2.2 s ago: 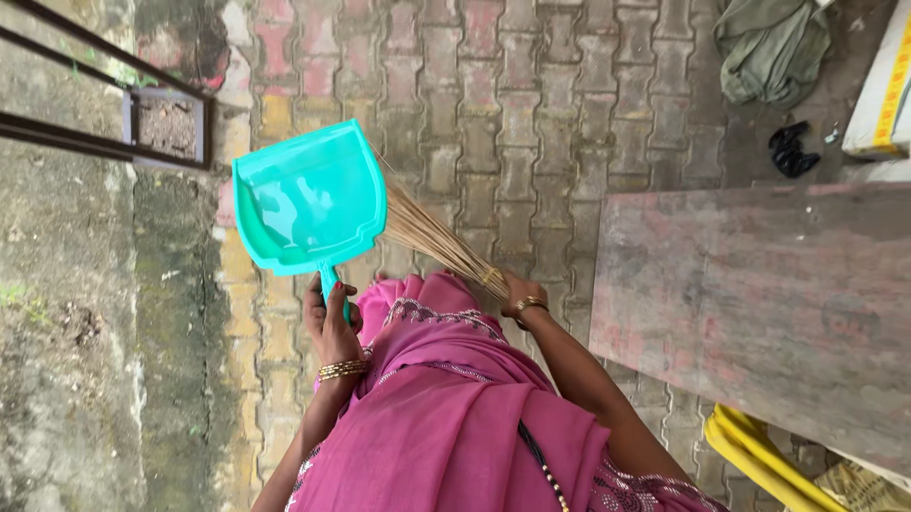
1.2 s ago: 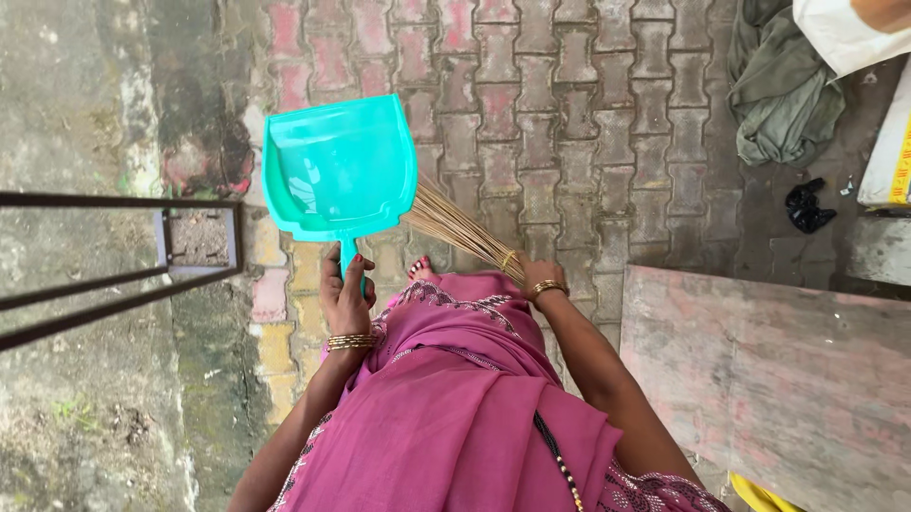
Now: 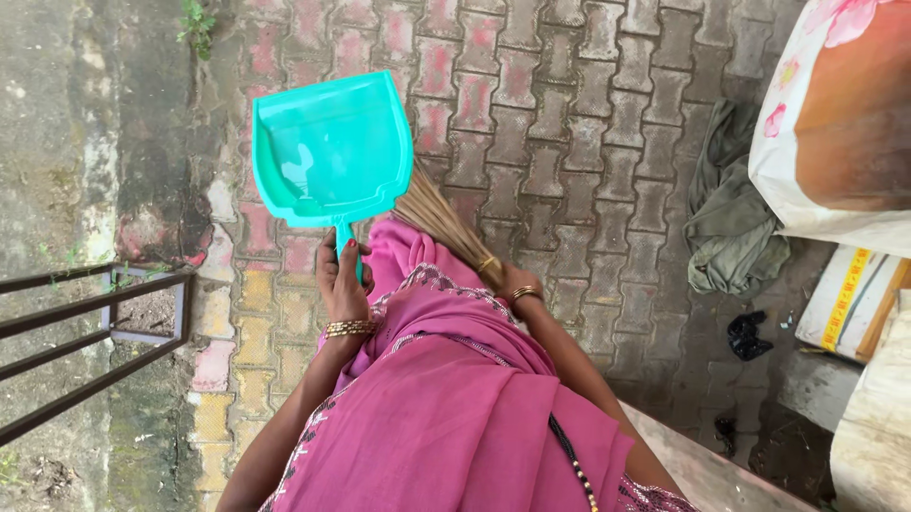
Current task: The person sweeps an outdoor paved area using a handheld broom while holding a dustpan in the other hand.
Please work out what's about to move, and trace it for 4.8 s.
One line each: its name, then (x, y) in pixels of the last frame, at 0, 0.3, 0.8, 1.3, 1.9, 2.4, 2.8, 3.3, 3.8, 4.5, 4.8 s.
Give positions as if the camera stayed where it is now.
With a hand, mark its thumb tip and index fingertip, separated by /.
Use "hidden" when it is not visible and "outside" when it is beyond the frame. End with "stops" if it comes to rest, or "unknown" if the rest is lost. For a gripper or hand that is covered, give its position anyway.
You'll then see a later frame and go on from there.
turquoise plastic dustpan: (333, 155) (344, 69) outside outside outside outside outside outside outside outside outside
straw hand broom: (447, 228) (531, 136) (459, 90) outside outside outside outside outside outside outside outside
left hand: (349, 242)/(343, 227) (354, 165)/(348, 149) (298, 6)/(294, 1) outside outside outside outside outside outside outside outside
right hand: (496, 294)/(504, 269) (553, 256)/(575, 223) (493, 171)/(511, 153) (553, 110)/(574, 85) (543, 5)/(555, 4) outside outside outside outside outside outside

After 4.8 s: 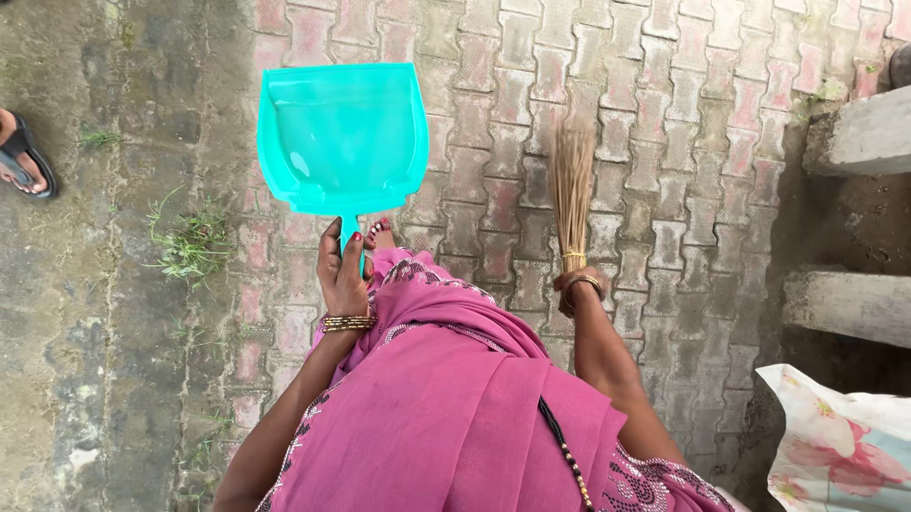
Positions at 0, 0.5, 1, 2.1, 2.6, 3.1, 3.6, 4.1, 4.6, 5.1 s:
turquoise plastic dustpan: (343, 144) (340, 53) outside outside outside outside outside outside outside outside
straw hand broom: (572, 206) (462, 204) (574, 120) (607, 36) (463, 46) outside outside outside outside outside
left hand: (356, 238)/(344, 218) (340, 144)/(336, 130) (348, 87)/(341, 73) (381, 19)/(374, 13) outside outside outside outside outside outside
right hand: (555, 288)/(579, 288) (522, 276)/(524, 255) (565, 216)/(587, 213) (612, 106)/(626, 101) (533, 107)/(521, 87) (604, 65)/(626, 53) (554, 19)/(550, 1) outside outside outside

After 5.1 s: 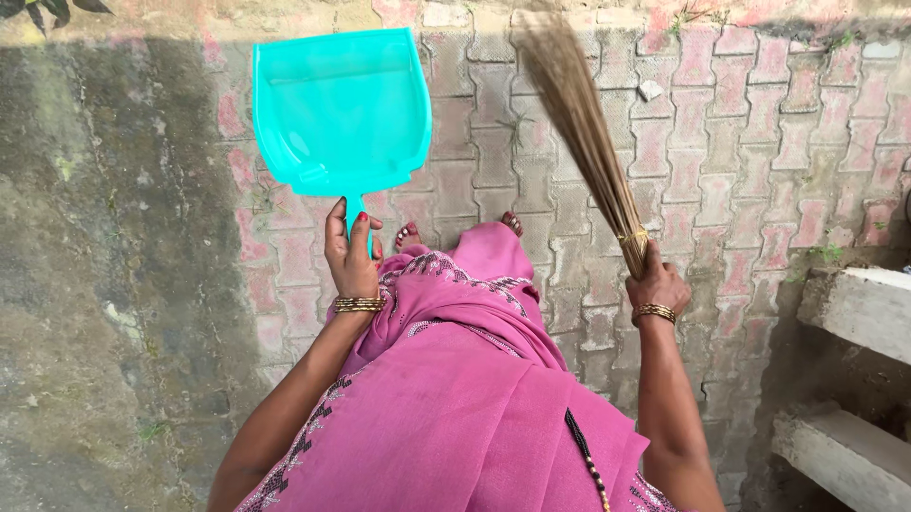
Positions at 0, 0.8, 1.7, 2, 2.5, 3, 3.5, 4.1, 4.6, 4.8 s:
turquoise plastic dustpan: (342, 118) (460, 6) outside outside outside outside outside outside outside (132, 16)
straw hand broom: (592, 149) (550, 132) (502, 47) outside outside outside outside outside (372, 88) (378, 64)
left hand: (361, 215)/(352, 195) (492, 101)/(479, 91) outside outside outside outside outside outside (273, 26)/(257, 31) (250, 52)/(239, 58)
right hand: (632, 280)/(649, 241) (631, 191)/(625, 152) (599, 68)/(580, 54) (646, 2)/outside outside outside outside outside outside outside

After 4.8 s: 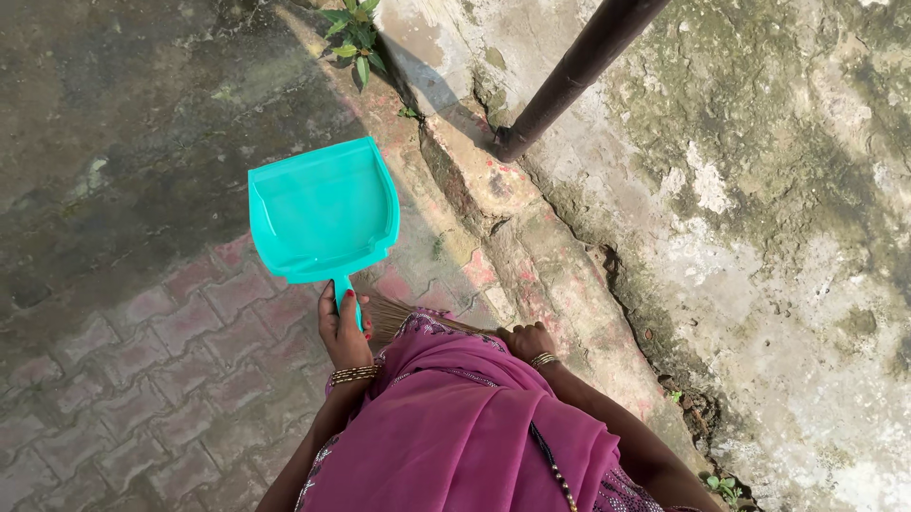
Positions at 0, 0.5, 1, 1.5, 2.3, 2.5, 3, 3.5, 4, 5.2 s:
turquoise plastic dustpan: (325, 215) (294, 209) (292, 63) outside outside outside outside outside outside outside
straw hand broom: (420, 316) (438, 254) (430, 103) (439, 79) outside outside outside outside outside outside
left hand: (346, 292)/(342, 278) (327, 277)/(320, 266) (335, 134)/(328, 130) (334, 21)/(330, 19) outside outside outside outside outside outside
right hand: (508, 353)/(504, 331) (508, 294)/(506, 276) (545, 198)/(549, 159) (512, 169)/(524, 154) (503, 29)/(528, 50) (495, 16)/(521, 25) outside outside outside outside

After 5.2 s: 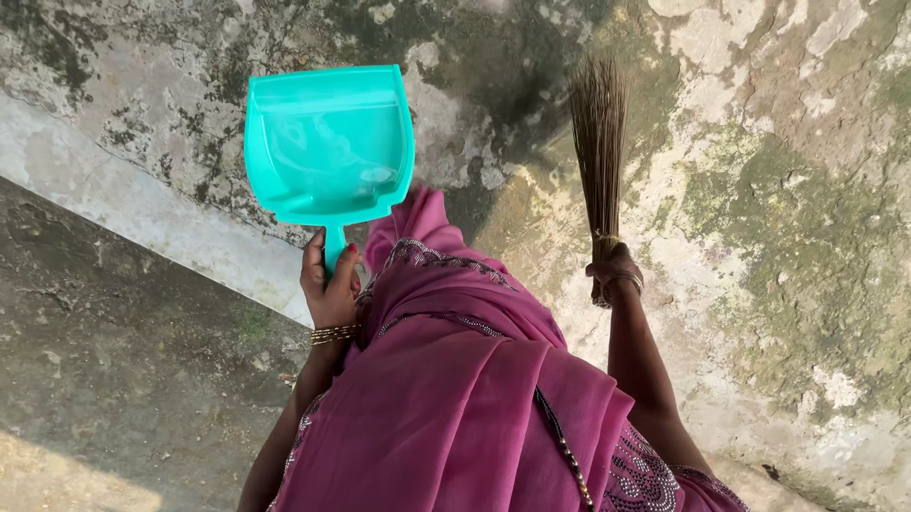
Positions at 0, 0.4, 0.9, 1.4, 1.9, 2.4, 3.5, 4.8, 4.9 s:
turquoise plastic dustpan: (330, 151) (240, 50) outside outside outside outside outside outside outside
straw hand broom: (601, 168) (450, 130) (554, 65) (443, 2) outside outside outside outside outside
left hand: (350, 252)/(333, 228) (244, 156)/(233, 132) (214, 63)/(204, 42) outside outside outside outside outside outside
right hand: (589, 273)/(611, 257) (456, 218)/(477, 206) (532, 199)/(572, 170) (467, 110)/(488, 82) (546, 62)/(589, 30) outside outside outside outside

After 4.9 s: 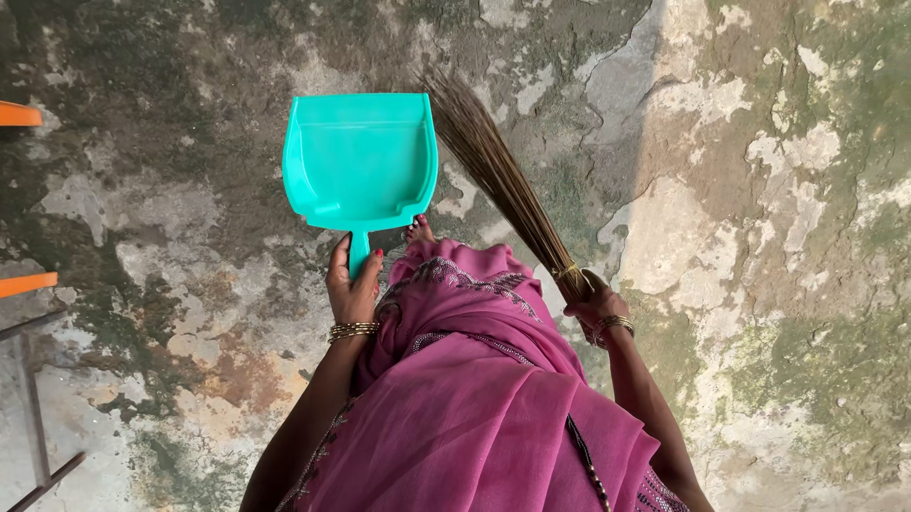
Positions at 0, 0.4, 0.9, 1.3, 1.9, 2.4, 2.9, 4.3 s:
turquoise plastic dustpan: (360, 166) (333, 79) outside outside outside outside outside outside
straw hand broom: (510, 192) (629, 103) (514, 60) outside outside outside outside outside
left hand: (377, 248)/(362, 228) (363, 175)/(347, 159) (423, 46)/(408, 35) outside outside outside outside outside
right hand: (566, 311)/(584, 271) (615, 210)/(635, 195) (571, 152)/(583, 119) (656, 71)/(666, 48) (536, 2)/(551, 0) outside outside outside

